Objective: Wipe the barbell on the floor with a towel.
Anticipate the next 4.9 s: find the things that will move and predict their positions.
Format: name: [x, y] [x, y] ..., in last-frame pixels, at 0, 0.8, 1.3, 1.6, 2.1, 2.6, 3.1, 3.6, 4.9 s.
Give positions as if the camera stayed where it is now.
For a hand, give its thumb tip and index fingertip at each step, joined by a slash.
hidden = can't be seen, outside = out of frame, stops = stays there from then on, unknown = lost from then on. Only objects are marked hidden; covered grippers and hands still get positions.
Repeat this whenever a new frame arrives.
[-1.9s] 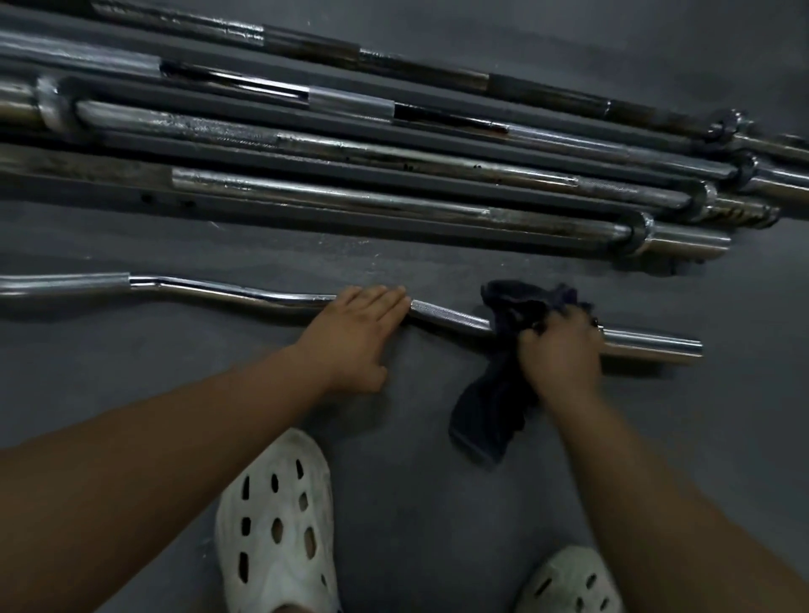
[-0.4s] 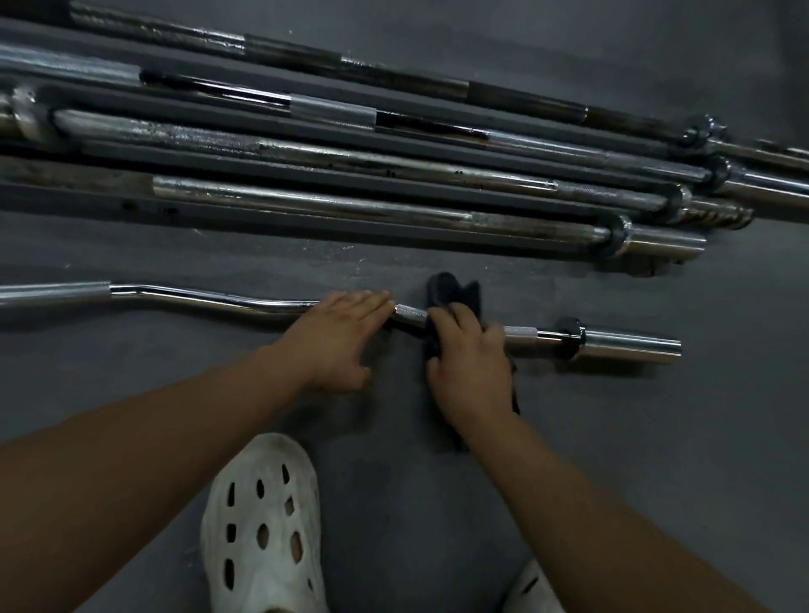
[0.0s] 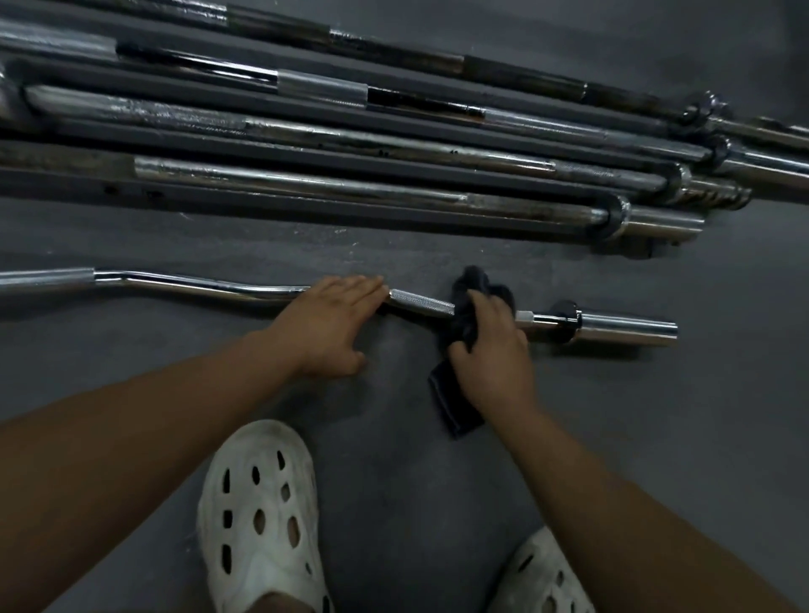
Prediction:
dark navy towel: [463, 348] [418, 324] [413, 326] [395, 336] [458, 360] [478, 356] [438, 357] [432, 360] [421, 354]
left hand: [366, 357]/[389, 279] [365, 357]/[384, 282] [363, 355]/[382, 284] [364, 357]/[381, 286] [385, 366]/[404, 284] [395, 375]/[427, 293] [397, 373]/[427, 293] [393, 367]/[427, 292] [380, 360]/[413, 287]
right hand: [459, 344]/[473, 293] [431, 313]/[419, 303] [445, 331]/[441, 298] [427, 352]/[415, 297] [516, 369]/[520, 314] [531, 337]/[571, 274] [466, 349]/[468, 298] [467, 346]/[468, 297] [444, 348]/[450, 298]

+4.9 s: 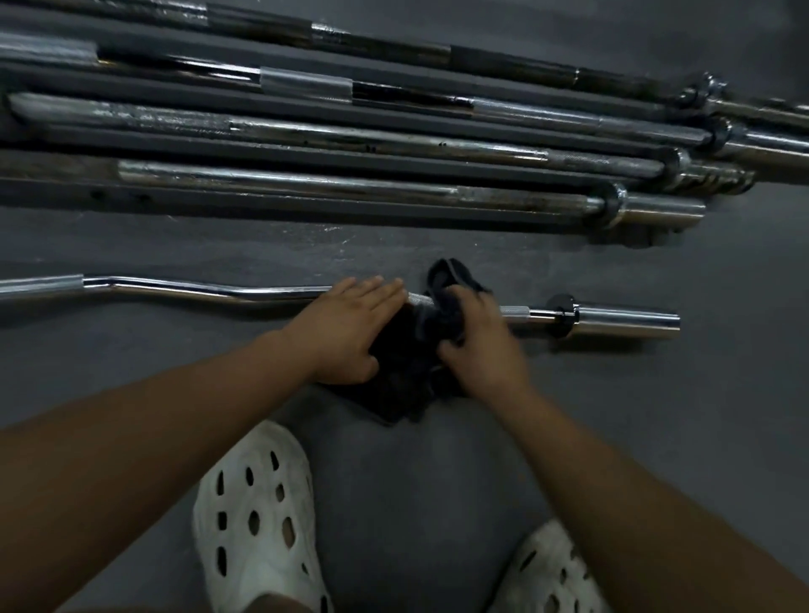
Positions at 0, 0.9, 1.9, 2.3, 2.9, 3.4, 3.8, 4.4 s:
dark navy towel: [415, 350] [454, 352] [394, 380] [346, 455] [357, 337] [268, 292] [245, 304] [345, 302]
left hand: [373, 357]/[404, 282] [366, 368]/[379, 282] [324, 415]/[348, 300] [109, 542]/[195, 322] [129, 361]/[171, 270] [167, 370]/[197, 286] [166, 372]/[193, 301] [162, 360]/[197, 275]
right hand: [437, 343]/[442, 292] [516, 341]/[514, 305] [432, 407]/[423, 356] [397, 484]/[392, 410] [371, 316]/[412, 262] [220, 299]/[215, 261] [196, 331]/[196, 290] [348, 317]/[372, 280]

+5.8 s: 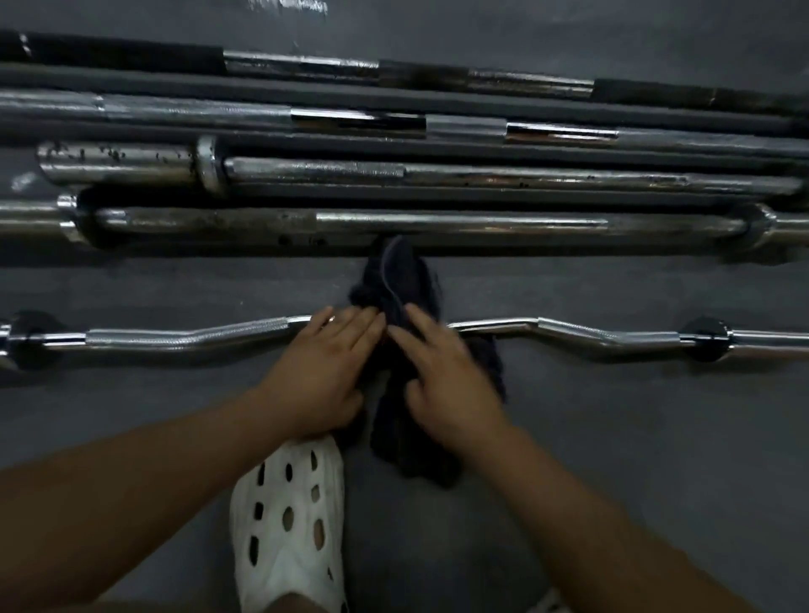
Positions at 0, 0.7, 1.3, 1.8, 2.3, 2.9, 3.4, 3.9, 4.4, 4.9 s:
dark navy towel: [407, 354] [446, 342] [489, 415] [433, 361] [451, 359] [476, 320] [467, 328] [405, 340] [429, 356] [449, 469]
left hand: [352, 401]/[373, 322] [353, 397]/[378, 318] [352, 397]/[376, 320] [351, 394]/[378, 319] [349, 396]/[377, 318] [352, 398]/[376, 319] [358, 399]/[381, 318] [336, 399]/[347, 318] [331, 390]/[351, 311] [251, 445]/[282, 332]
right hand: [420, 387]/[394, 326] [433, 377]/[448, 280] [531, 350]/[520, 333] [480, 348]/[484, 329] [436, 411]/[443, 351] [488, 358]/[498, 308] [430, 375]/[472, 332] [400, 377]/[392, 320] [455, 366]/[459, 330] [482, 472]/[480, 421]

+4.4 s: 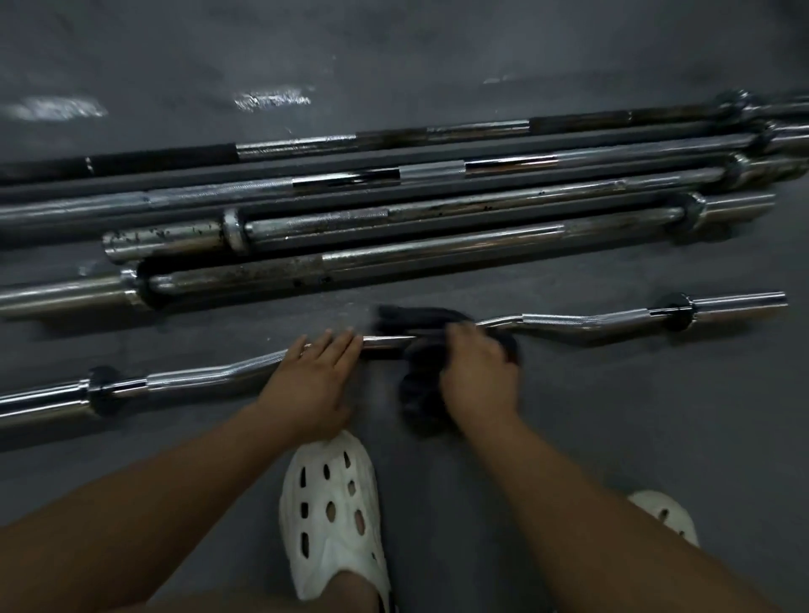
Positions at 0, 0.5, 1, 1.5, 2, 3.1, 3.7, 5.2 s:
dark navy towel: [432, 360] [460, 438] [483, 344] [345, 350] [341, 366] [396, 361] [411, 363] [360, 387]
left hand: [352, 399]/[361, 329] [294, 435]/[309, 338] [287, 377]/[278, 345] [293, 365]/[286, 358] [321, 415]/[300, 365] [326, 415]/[304, 346] [321, 405]/[304, 339] [317, 424]/[302, 352]
right hand: [456, 364]/[454, 334] [486, 433]/[478, 394] [505, 336]/[509, 309] [362, 381]/[352, 352] [362, 403]/[345, 361] [372, 399]/[360, 350] [442, 374]/[433, 333] [387, 385]/[386, 362]

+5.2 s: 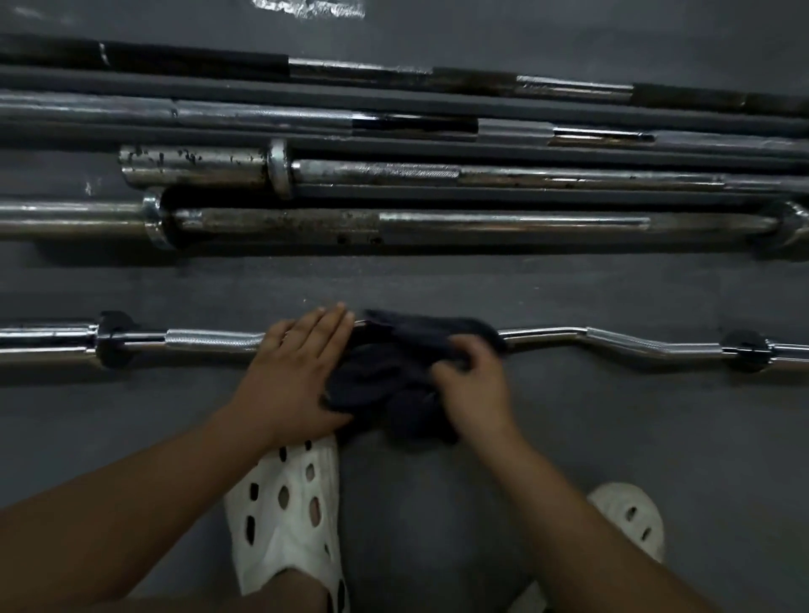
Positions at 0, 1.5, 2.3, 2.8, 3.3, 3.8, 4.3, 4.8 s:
dark navy towel: [404, 370] [416, 346] [444, 340] [472, 357] [509, 339] [497, 340] [438, 330] [418, 338]
right hand: [435, 372]/[438, 348] [408, 392]/[386, 345] [441, 391]/[417, 343] [520, 363]/[507, 325] [521, 334]/[540, 330] [488, 352]/[500, 314] [392, 376]/[433, 305] [412, 390]/[405, 339]

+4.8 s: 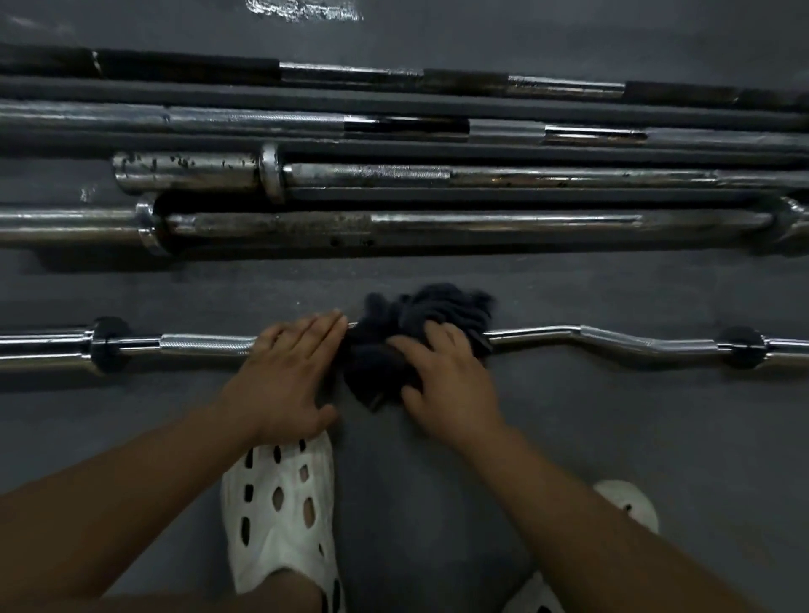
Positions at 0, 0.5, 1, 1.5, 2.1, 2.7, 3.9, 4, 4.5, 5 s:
dark navy towel: [411, 339] [429, 330] [482, 342] [493, 327] [499, 350] [414, 289] [437, 327] [379, 342] [460, 336] [433, 337]
left hand: [337, 408]/[342, 316] [338, 404]/[343, 311] [335, 407]/[341, 314] [340, 410]/[343, 314] [338, 410]/[342, 314] [337, 413]/[338, 333] [338, 414]/[341, 320] [336, 411]/[338, 319] [339, 411]/[344, 313] [340, 412]/[344, 313]
right hand: [405, 391]/[398, 339] [452, 372]/[444, 316] [505, 366]/[513, 322] [470, 359]/[472, 326] [507, 346]/[502, 341] [385, 339]/[399, 293] [431, 363]/[440, 297] [395, 386]/[374, 332] [482, 355]/[491, 318] [434, 331]/[420, 316]

